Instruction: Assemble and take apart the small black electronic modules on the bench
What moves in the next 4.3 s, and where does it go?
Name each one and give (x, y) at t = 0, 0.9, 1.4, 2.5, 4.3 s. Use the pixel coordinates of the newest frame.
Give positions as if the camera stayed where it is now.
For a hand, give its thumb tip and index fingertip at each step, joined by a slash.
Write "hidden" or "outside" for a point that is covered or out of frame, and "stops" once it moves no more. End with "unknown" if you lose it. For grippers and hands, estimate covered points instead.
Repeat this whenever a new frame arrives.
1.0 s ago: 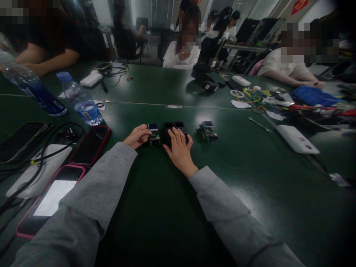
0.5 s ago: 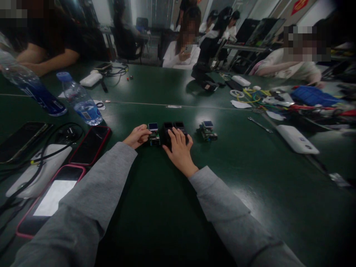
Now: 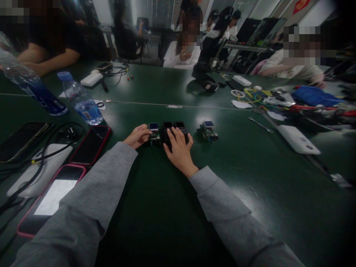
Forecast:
black module with screen and buttons: (181, 131) (180, 132) (180, 131) (188, 133) (188, 133)
circuit board with small screen: (209, 131) (209, 131) (209, 131) (207, 131) outside
right hand: (166, 144)/(168, 130) (166, 143)/(168, 130) (170, 139)/(171, 128) (206, 137)/(209, 127) (267, 156)/(269, 141)

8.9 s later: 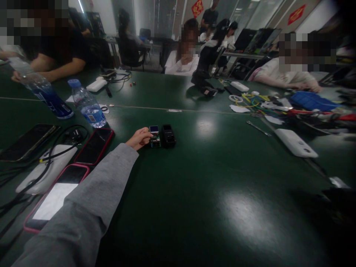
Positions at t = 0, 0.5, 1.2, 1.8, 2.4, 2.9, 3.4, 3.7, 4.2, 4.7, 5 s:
black module with green face: (168, 136) (168, 136) (168, 136) (168, 136) (173, 139) (177, 140) (182, 138) (185, 138) (228, 158) (309, 195) (309, 195)
black module with screen and buttons: hidden hidden (204, 164) (160, 168) stops

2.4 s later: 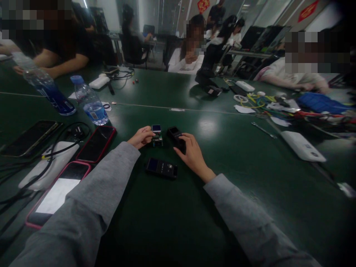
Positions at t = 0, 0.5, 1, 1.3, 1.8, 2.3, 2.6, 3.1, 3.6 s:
black module with green face: (176, 139) (179, 140) (185, 138) (189, 138) (233, 160) (320, 203) stops
circuit board with small screen: (157, 136) (157, 136) (157, 136) (157, 136) (157, 136) (157, 136) (157, 136) (162, 134) (167, 135)
right hand: (176, 148)/(178, 137) (190, 138)/(186, 133) (188, 139)/(188, 132) (189, 143)/(196, 131) unknown

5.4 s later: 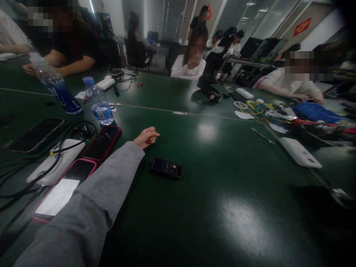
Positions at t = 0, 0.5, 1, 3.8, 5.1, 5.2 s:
black module with green face: (319, 204) (288, 181) (274, 171) (190, 140) stops
black module with screen and buttons: (166, 168) (166, 168) (167, 168) (170, 134) (165, 134) (165, 133)
left hand: (160, 135)/(149, 133) (160, 135)/(150, 133) (154, 172)/(173, 162) unknown

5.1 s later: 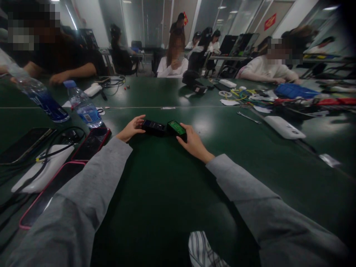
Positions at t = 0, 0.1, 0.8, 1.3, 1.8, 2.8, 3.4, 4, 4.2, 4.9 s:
black module with green face: (177, 130) (177, 128) (177, 129) (176, 126) (171, 127) (161, 130) stops
black module with screen and buttons: (154, 128) (154, 127) (155, 127) (151, 131) (151, 132) stops
left hand: (144, 132)/(146, 116) (143, 128)/(143, 115) (144, 124)/(143, 117) (144, 122)/(146, 118) (144, 121)/(149, 121) (145, 121)/(149, 122) (149, 125)/(150, 122) stops
right hand: (178, 137)/(180, 123) (179, 136)/(180, 123) outside (177, 127)/(181, 120) (171, 132)/(171, 124) (162, 142)/(162, 130) stops

